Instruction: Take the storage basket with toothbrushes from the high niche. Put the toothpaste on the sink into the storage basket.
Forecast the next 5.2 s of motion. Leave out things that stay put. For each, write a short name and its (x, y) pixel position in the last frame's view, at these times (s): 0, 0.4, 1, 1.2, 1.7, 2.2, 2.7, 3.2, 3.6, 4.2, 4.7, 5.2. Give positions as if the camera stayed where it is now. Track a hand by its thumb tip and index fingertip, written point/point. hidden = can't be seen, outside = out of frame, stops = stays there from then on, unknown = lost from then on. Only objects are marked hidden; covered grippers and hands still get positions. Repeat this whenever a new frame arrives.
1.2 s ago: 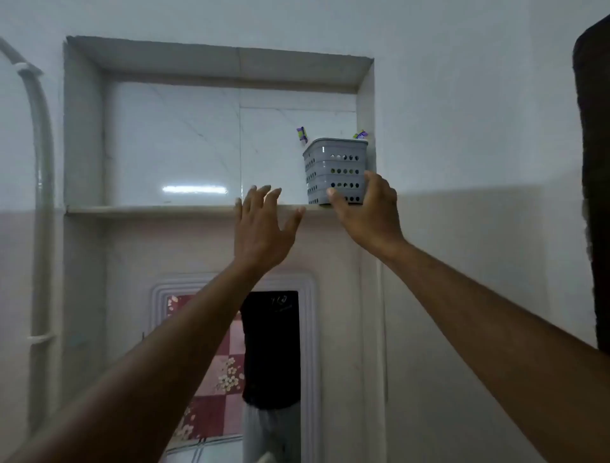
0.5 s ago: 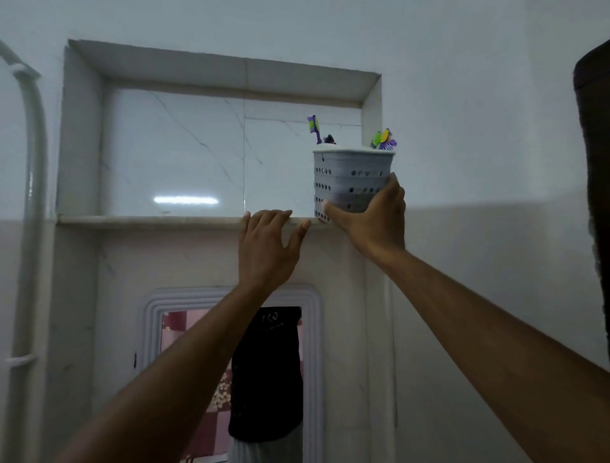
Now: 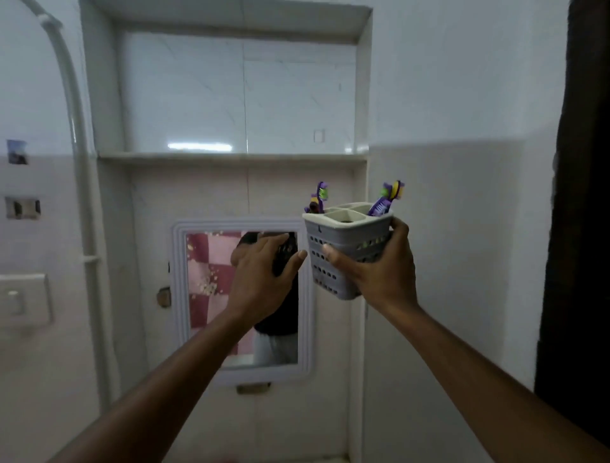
grey perforated toothbrush basket: (348, 248) (339, 399) outside outside outside outside outside outside outside outside outside outside
left hand: (303, 253)/(289, 234) (279, 415)/(266, 395) outside outside outside outside/(290, 460) (293, 453)/(295, 441) outside outside (240, 455)/(235, 443) outside outside
right hand: (325, 248)/(380, 213) (318, 406)/(367, 361) outside outside outside outside outside outside outside outside outside outside

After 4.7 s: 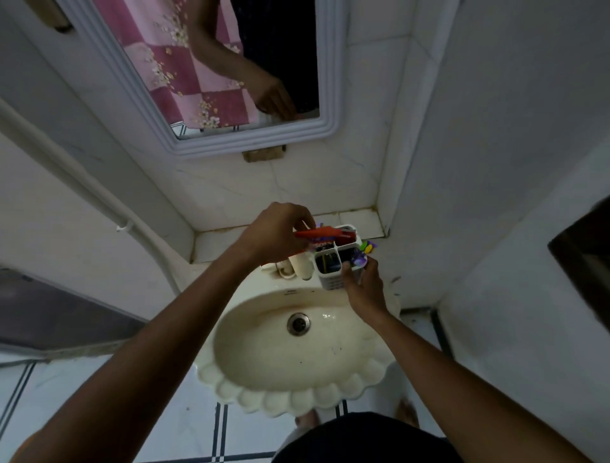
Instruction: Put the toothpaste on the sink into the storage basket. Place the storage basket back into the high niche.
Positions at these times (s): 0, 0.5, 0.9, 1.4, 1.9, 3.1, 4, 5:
grey perforated toothbrush basket: (338, 259) (341, 260) (340, 260) (341, 260) (341, 261) (383, 150) hidden hidden
red toothpaste tube with white cap: (342, 236) (345, 237) (344, 238) (344, 237) (343, 238) (392, 81) hidden hidden
orange-red toothpaste tube with red cap: (321, 234) (335, 248) (328, 243) (334, 261) (332, 262) (363, 88) hidden hidden
left hand: (309, 244)/(311, 227) (326, 236)/(333, 224) (321, 228)/(332, 217) (338, 257)/(324, 256) (327, 238)/(326, 239) (305, 141)/(284, 111) unknown
right hand: (343, 262)/(357, 257) (347, 261)/(358, 257) (347, 262)/(358, 257) (347, 262)/(358, 256) (348, 265)/(359, 254) (356, 149)/(422, 119) unknown

